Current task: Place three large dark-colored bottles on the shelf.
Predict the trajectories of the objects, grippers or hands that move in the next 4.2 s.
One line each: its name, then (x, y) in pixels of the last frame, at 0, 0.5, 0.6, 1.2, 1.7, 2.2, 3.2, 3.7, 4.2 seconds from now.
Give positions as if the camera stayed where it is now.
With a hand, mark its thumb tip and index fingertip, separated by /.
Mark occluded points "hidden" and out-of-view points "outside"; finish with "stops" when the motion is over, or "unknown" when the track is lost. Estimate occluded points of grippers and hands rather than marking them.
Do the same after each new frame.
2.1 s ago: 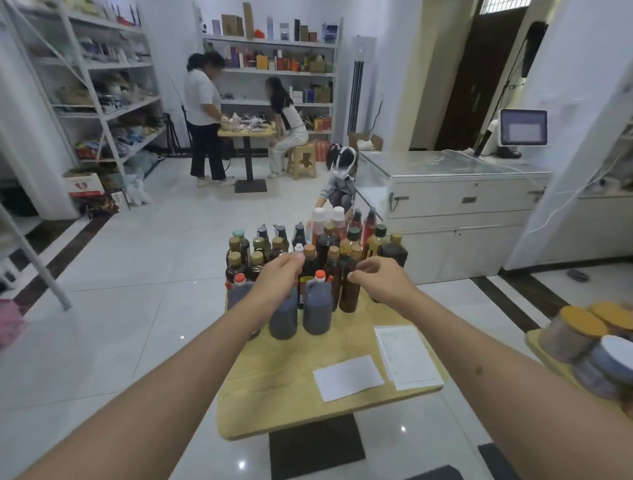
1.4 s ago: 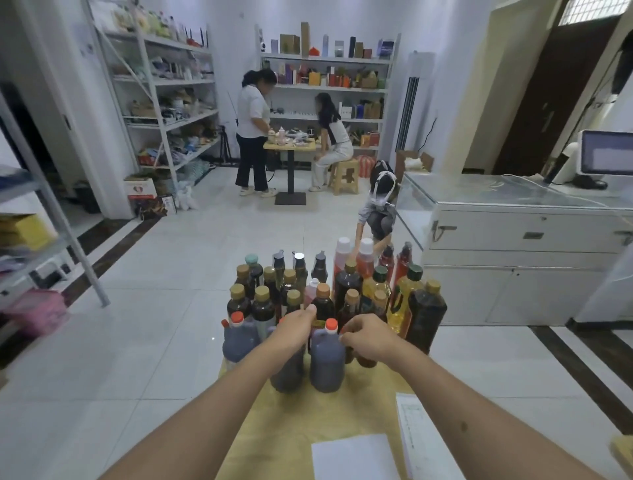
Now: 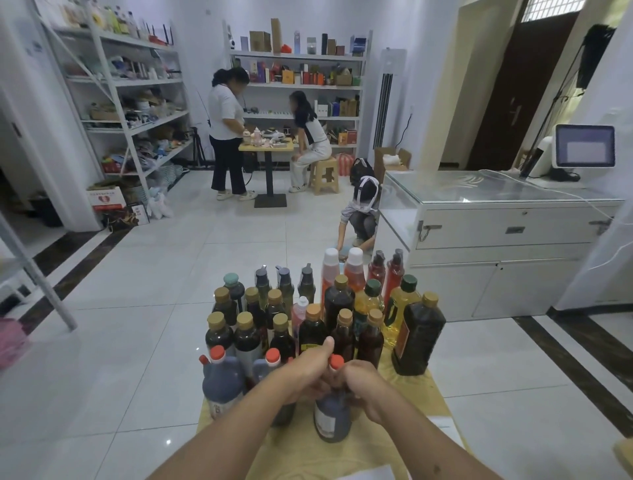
large dark vinegar jug with red cap: (333, 403) (364, 365) (366, 347) (200, 314) hidden hidden hidden hidden hidden
left hand: (332, 338)/(337, 374) (365, 386)/(340, 345) (370, 386)/(345, 335) (253, 352)/(207, 281) unknown
right hand: (335, 386)/(329, 379) (358, 329)/(359, 315) (363, 307)/(361, 294) (189, 236)/(197, 196) unknown

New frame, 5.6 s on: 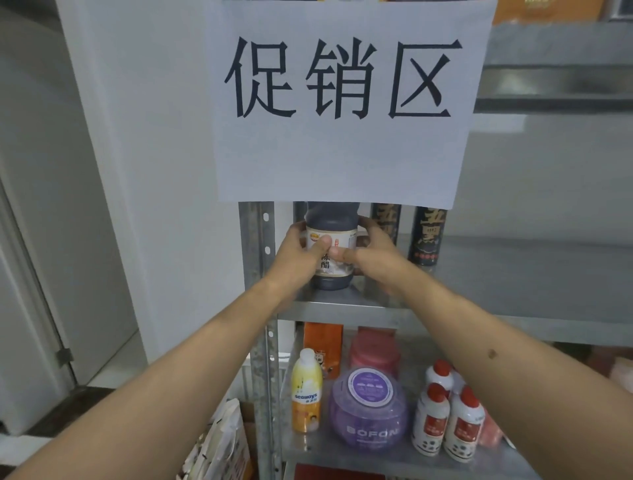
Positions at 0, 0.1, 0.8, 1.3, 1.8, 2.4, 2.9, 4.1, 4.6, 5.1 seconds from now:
left hand: (326, 236)/(311, 222) (327, 237)/(311, 222) (324, 240)/(317, 231) (460, 253)/(459, 261) outside unknown
right hand: (328, 254)/(349, 218) (329, 254)/(349, 218) (391, 256)/(400, 243) (579, 278)/(557, 286) unknown

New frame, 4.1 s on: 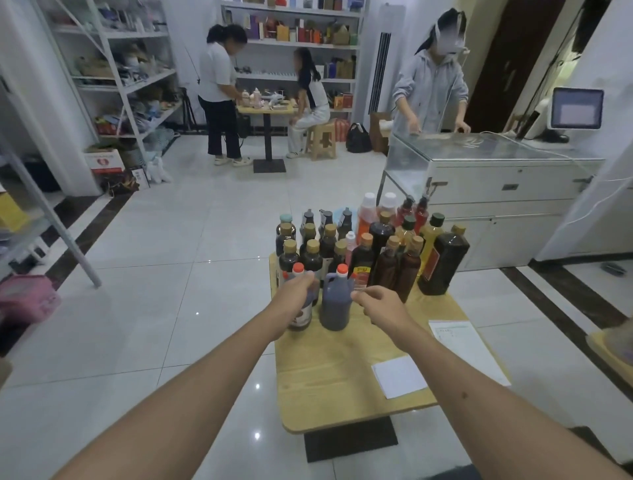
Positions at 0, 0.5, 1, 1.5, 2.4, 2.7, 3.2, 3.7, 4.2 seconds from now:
large dark vinegar jug with red cap: (335, 300) (335, 303) (334, 308) (340, 308) (260, 287) (161, 307) outside outside outside
left hand: (310, 273)/(314, 286) (328, 279)/(327, 267) (332, 281)/(334, 281) (343, 275)/(341, 279) (259, 246)/(245, 252) (145, 261)/(120, 274) outside outside unknown
right hand: (352, 291)/(356, 290) (350, 284)/(358, 269) (342, 289)/(342, 277) (340, 315)/(351, 286) (230, 308)/(272, 254) (116, 341)/(158, 296) outside outside unknown

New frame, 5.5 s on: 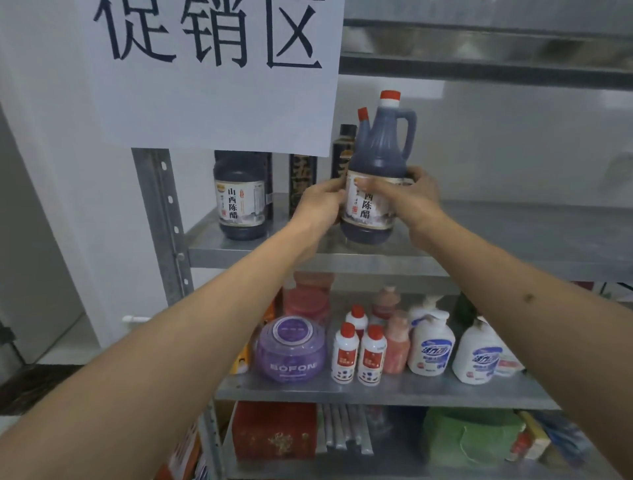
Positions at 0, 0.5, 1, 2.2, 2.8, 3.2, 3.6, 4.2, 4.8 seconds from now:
large dark vinegar jug with red cap: (376, 173) (324, 182) (303, 185) (303, 192) stops
left hand: (344, 197)/(358, 184) (301, 194)/(315, 186) (281, 176)/(299, 191) (282, 189)/(292, 194) (483, 259)/(492, 268) unknown
right hand: (359, 183)/(388, 171) (309, 187)/(335, 173) (292, 193)/(315, 178) (341, 195)/(347, 202) outside unknown

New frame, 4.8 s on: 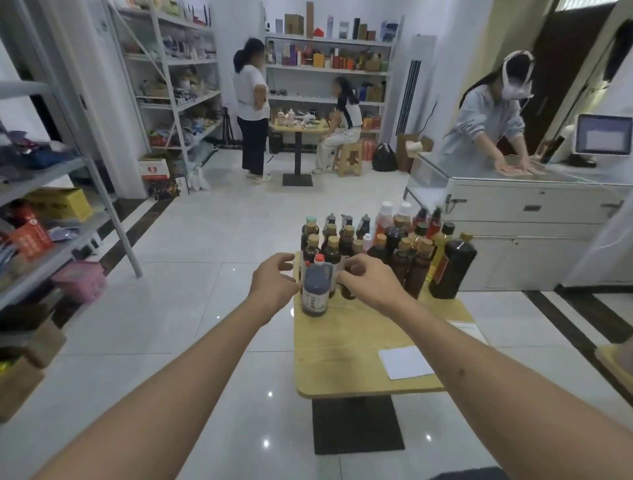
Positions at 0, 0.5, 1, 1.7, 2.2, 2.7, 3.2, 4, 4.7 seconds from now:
large dark vinegar jug with red cap: (316, 287) (316, 287) (316, 288) (313, 297) (237, 278) (54, 307) outside outside outside
left hand: (293, 285)/(293, 257) (299, 281)/(297, 261) (308, 269)/(301, 262) (304, 269)/(306, 270) (236, 252)/(228, 248) (76, 307)/(31, 286) outside outside outside
right hand: (336, 271)/(345, 260) (335, 271)/(341, 261) (328, 268)/(333, 260) (320, 264)/(324, 269) (244, 238)/(246, 243) (43, 246)/(44, 256) outside outside outside

